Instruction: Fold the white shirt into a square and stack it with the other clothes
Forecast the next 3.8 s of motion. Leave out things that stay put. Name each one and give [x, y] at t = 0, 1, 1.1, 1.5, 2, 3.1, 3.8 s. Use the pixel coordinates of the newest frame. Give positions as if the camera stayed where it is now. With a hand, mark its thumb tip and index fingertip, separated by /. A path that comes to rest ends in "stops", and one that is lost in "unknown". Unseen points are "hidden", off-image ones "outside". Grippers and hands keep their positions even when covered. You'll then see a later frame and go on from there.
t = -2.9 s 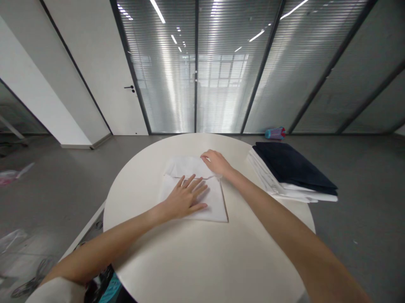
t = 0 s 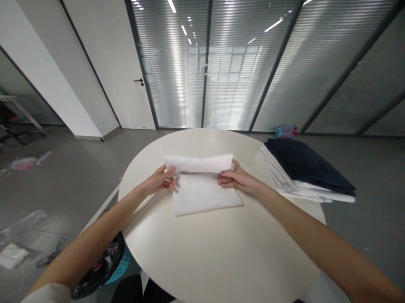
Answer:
white shirt: [202, 183] [206, 185] [206, 185] [206, 188] [206, 189] [206, 192] [218, 199]
left hand: [177, 168]/[175, 170] [185, 183]/[187, 175] [184, 185]/[186, 171] [184, 195]/[186, 172] [178, 183]/[176, 168] [198, 215]/[205, 186] [194, 188]/[200, 190]
right hand: [219, 174]/[224, 163] [222, 170]/[223, 166] [222, 173]/[221, 165] [225, 184]/[221, 166] [220, 177]/[218, 166] [215, 191]/[212, 175] [228, 190]/[229, 182]

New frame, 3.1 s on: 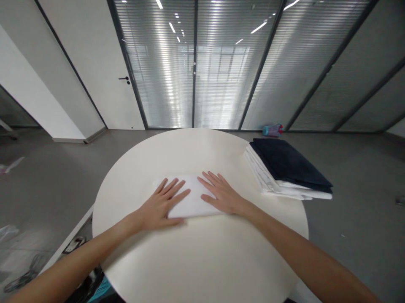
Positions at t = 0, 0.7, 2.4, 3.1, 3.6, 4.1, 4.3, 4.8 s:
white shirt: [191, 197] [203, 206] [241, 134] stops
left hand: [182, 223]/[190, 191] [177, 195]/[184, 196] [229, 134]/[224, 134] [183, 182]/[177, 189] [185, 184]/[183, 184] [180, 235]/[195, 210] stops
right hand: [201, 196]/[198, 178] [213, 195]/[215, 185] [251, 131]/[249, 136] [261, 177]/[262, 183] [250, 177]/[249, 176] [210, 242]/[196, 208] stops

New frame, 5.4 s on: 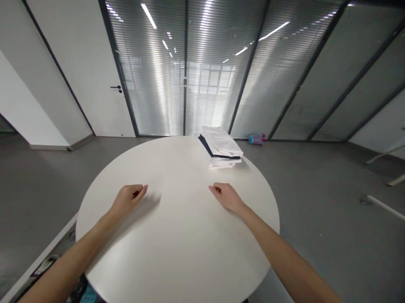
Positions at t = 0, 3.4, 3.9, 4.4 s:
white shirt: [220, 141] [133, 144] [177, 89] [195, 203]
stack of folded white clothes: [220, 162] [139, 167] stops
left hand: [147, 187]/[134, 199] [102, 165]/[106, 165] unknown
right hand: [209, 188]/[216, 198] [139, 144]/[142, 140] [198, 60]/[198, 72] [206, 161]/[208, 161]

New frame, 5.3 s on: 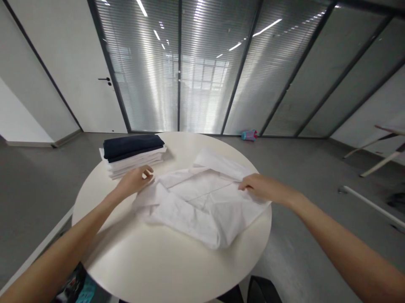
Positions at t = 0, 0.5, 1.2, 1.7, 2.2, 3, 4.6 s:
white shirt: [199, 202] [203, 206] [202, 210] [202, 188] [218, 113] [180, 187] [201, 154]
left hand: [155, 177]/[155, 176] [183, 194]/[182, 176] [193, 215]/[198, 208] [166, 174]/[170, 164] [139, 163]/[151, 157] [158, 155]/[157, 153] [146, 167]/[147, 166]

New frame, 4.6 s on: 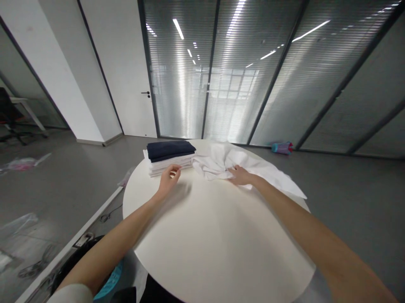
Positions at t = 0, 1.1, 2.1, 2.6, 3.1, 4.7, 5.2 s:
white shirt: [231, 164] [219, 170] stops
navy shirt: [170, 150] [223, 176] [207, 208] [211, 209] [206, 222] [251, 183] [216, 195]
left hand: [182, 171]/[182, 170] [226, 177]/[212, 182] [160, 192]/[164, 178] [173, 197]/[171, 194] [190, 283]/[196, 282] [210, 206]/[199, 167] [212, 183]/[213, 172]
right hand: [226, 177]/[223, 164] [217, 180]/[211, 171] [259, 194]/[258, 195] [244, 193]/[240, 192] [216, 180]/[214, 181] unknown

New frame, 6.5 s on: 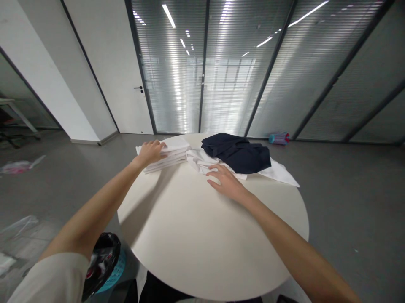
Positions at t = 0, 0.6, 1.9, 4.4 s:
white shirt: [166, 147] [176, 131] [211, 202] [219, 202]
left hand: [166, 154]/[164, 146] [169, 132]/[166, 132] [111, 189]/[118, 186] [199, 184]/[192, 158]
right hand: [209, 180]/[205, 177] [212, 177]/[204, 167] [310, 193]/[308, 197] [217, 198]/[219, 160]

